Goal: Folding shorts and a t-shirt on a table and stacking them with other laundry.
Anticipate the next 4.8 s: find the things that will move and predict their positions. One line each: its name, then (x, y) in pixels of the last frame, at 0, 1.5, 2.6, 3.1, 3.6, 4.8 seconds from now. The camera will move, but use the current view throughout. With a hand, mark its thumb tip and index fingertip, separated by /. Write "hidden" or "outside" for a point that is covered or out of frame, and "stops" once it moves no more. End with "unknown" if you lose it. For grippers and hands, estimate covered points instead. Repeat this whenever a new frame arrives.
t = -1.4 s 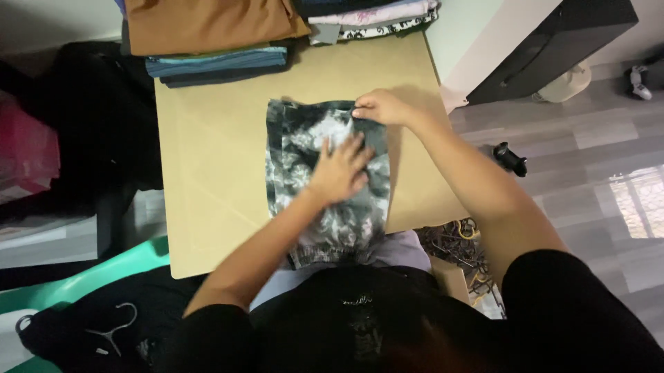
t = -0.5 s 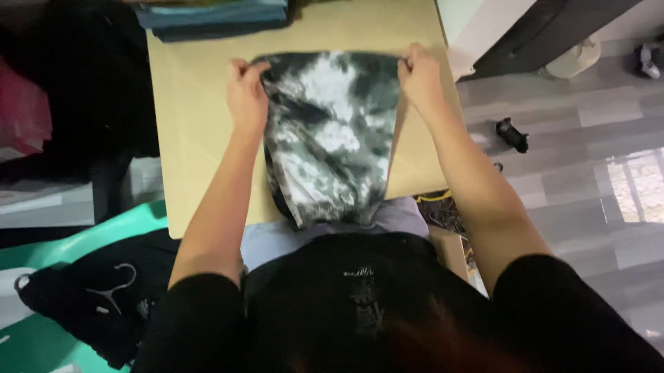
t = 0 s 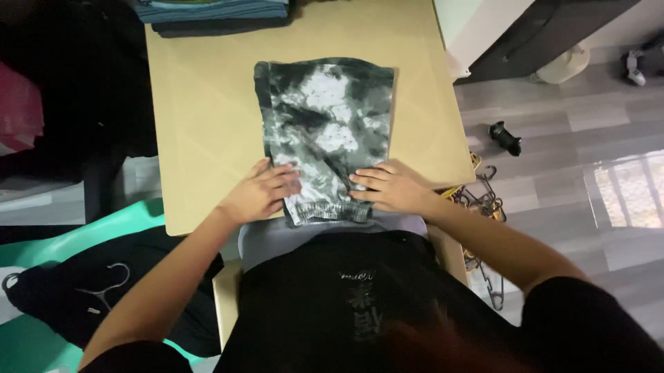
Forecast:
black-and-white tie-dye shorts: (327, 140) (373, 1) outside hidden hidden hidden
black t-shirt with white print: (109, 285) (109, 285) (109, 285) (166, 290) (117, 290) (360, 122)
gray plastic hanger: (101, 293) (101, 293) (101, 293) (101, 293) (130, 236) (429, 94)
left hand: (281, 203)/(298, 191) outside (254, 128)/(242, 93) (159, 303)/(119, 317) (190, 264)/(170, 264) (348, 101)/(353, 88)
right hand: (372, 210)/(352, 195) (430, 4)/outside (258, 118)/(246, 114) (201, 261)/(190, 263) (162, 260)/(152, 247) (432, 102)/(431, 101)

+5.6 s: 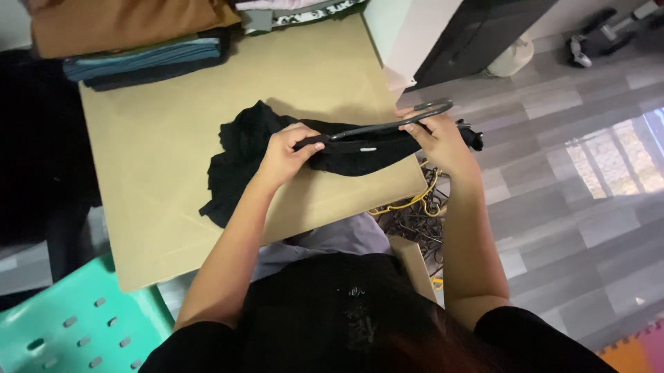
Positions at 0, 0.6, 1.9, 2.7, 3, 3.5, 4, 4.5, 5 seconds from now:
black t-shirt with white print: (290, 153) (298, 149) (345, 138) (249, 108) (239, 109) (239, 106) (247, 122) (252, 136) (298, 155)
gray plastic hanger: (399, 123) (462, 91) hidden hidden hidden hidden hidden hidden hidden
left hand: (323, 149)/(321, 141) (330, 136)/(326, 129) (329, 129)/(330, 119) (214, 147)/(216, 134) (241, 166)/(223, 150) (256, 159)/(255, 154) (188, 155)/(206, 140) (204, 154)/(214, 141) (217, 146)/(233, 141)
right hand: (407, 126)/(400, 116) (492, 96)/(472, 85) (421, 170)/(421, 164) (259, 174)/(250, 155) (266, 151)/(251, 143) (257, 160)/(247, 142) (314, 120)/(315, 110) (353, 119)/(346, 120) (345, 129)/(339, 121)

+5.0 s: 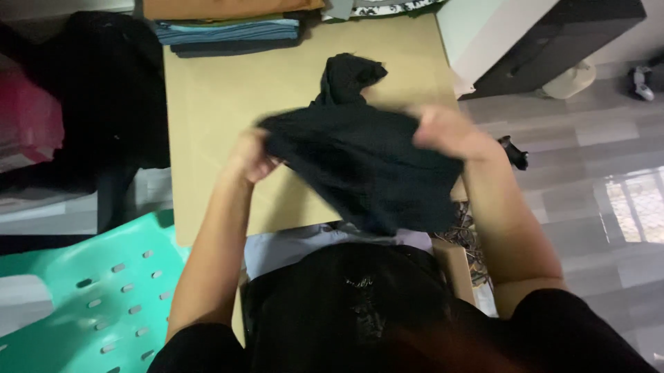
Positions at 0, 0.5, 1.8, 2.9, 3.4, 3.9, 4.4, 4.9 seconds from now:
black t-shirt with white print: (358, 150) (365, 143) (328, 136) (355, 119) (365, 141) (361, 153) (343, 133) (348, 131)
left hand: (271, 130)/(285, 127) (247, 119)/(266, 112) (263, 134)/(276, 113) (284, 171)/(270, 162) (295, 122)/(299, 109) (351, 150)/(347, 136) (269, 78)/(290, 76) (329, 123)/(321, 67)
right hand: (406, 130)/(397, 120) (487, 86)/(470, 87) (368, 133)/(400, 98) (407, 110)/(467, 76) (516, 117)/(544, 74) (370, 186)/(359, 165) (423, 163)/(418, 161) (339, 135)/(334, 106)

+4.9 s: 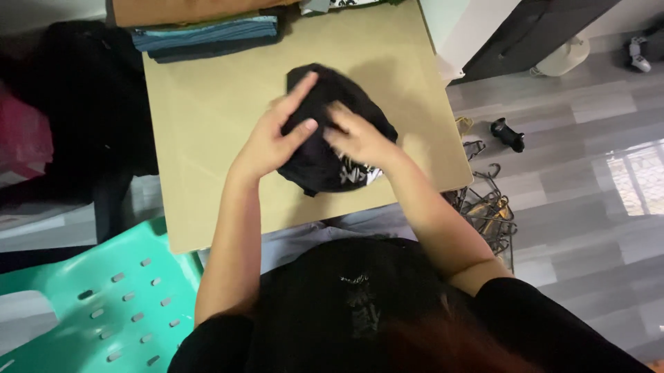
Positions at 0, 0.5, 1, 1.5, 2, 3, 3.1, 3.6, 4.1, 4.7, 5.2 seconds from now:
black t-shirt with white print: (332, 130) (323, 147) (297, 128) (320, 139) (322, 129) (283, 124) (274, 118) (83, 191) (78, 158) (299, 134) (298, 140)
left hand: (311, 123)/(299, 68) (325, 147)/(344, 108) (179, 105)/(196, 96) (216, 118)/(212, 110) (314, 121)/(315, 115) (162, 109)/(158, 115) (161, 127)/(157, 130) (3, 321)/(1, 313) (175, 226)/(161, 196) (313, 169)/(304, 146) (154, 217)/(143, 217)
right hand: (325, 135)/(318, 106) (311, 144)/(303, 148) (431, 92)/(411, 91) (427, 74)/(406, 73) (387, 92)/(384, 84) (390, 76)/(388, 58) (360, 59)/(360, 38) (17, 107)/outside (180, 6)/(172, 3) (457, 93)/(459, 89) (464, 144)/(469, 135)

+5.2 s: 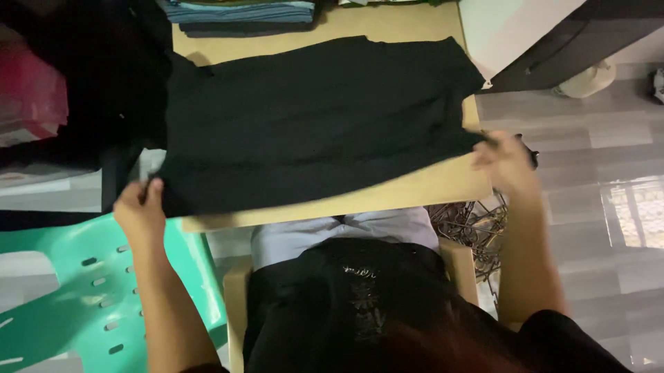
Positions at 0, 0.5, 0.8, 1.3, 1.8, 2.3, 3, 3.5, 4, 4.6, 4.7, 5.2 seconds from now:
black t-shirt with white print: (316, 122) (330, 148) (336, 147) (325, 93) (322, 86) (323, 81) (328, 79) (320, 81) (316, 84) (325, 87) (325, 81) (317, 23)
left hand: (162, 181)/(151, 180) (187, 110)/(173, 115) (194, 90)/(183, 87) (179, 36)/(156, 17) (192, 177)/(188, 166) (159, 133)/(159, 144) (196, 123)/(189, 127) (175, 163)/(181, 148) (169, 201)/(167, 177) (139, 171)/(137, 164) (143, 136)/(142, 132) (50, 120)/(51, 122)
right hand: (482, 147)/(488, 138) (482, 94)/(489, 86) (458, 63)/(464, 53) (487, 26)/(494, 8) (463, 146)/(459, 140) (404, 138)/(404, 134) (383, 129)/(388, 120) (412, 146)/(410, 131) (477, 135)/(480, 135) (497, 124)/(496, 116) (487, 96)/(488, 96) (585, 33)/(583, 31)

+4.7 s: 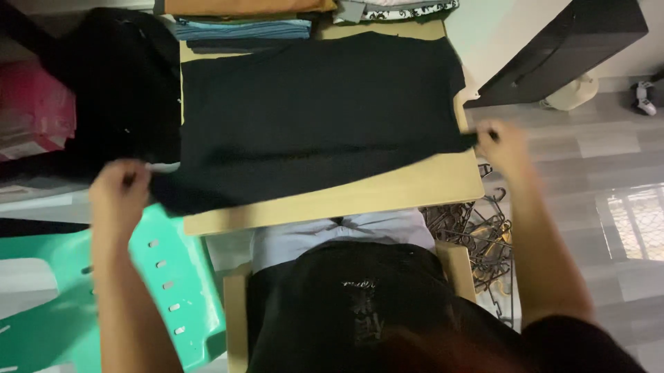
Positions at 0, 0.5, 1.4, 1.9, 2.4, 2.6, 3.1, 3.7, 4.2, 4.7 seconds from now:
black t-shirt with white print: (322, 116) (312, 69) (332, 158) (334, 163) (324, 143) (325, 151) (328, 158) (328, 163) (312, 166) (347, 159)
left hand: (142, 172)/(141, 169) (51, 162)/(51, 164) (184, 178)/(182, 172) (209, 122)/(202, 103) (184, 86)/(178, 72) (174, 122)/(175, 118) (208, 141)/(190, 131) (193, 151)/(175, 161) (164, 155)/(162, 150) (314, 157)/(304, 125)
right hand: (480, 127)/(481, 127) (571, 73)/(569, 71) (482, 161)/(485, 148) (391, 95)/(395, 72) (384, 66)/(386, 59) (400, 105)/(396, 93) (450, 97)/(458, 73) (495, 141)/(497, 147) (439, 140)/(451, 126) (344, 139)/(326, 137)

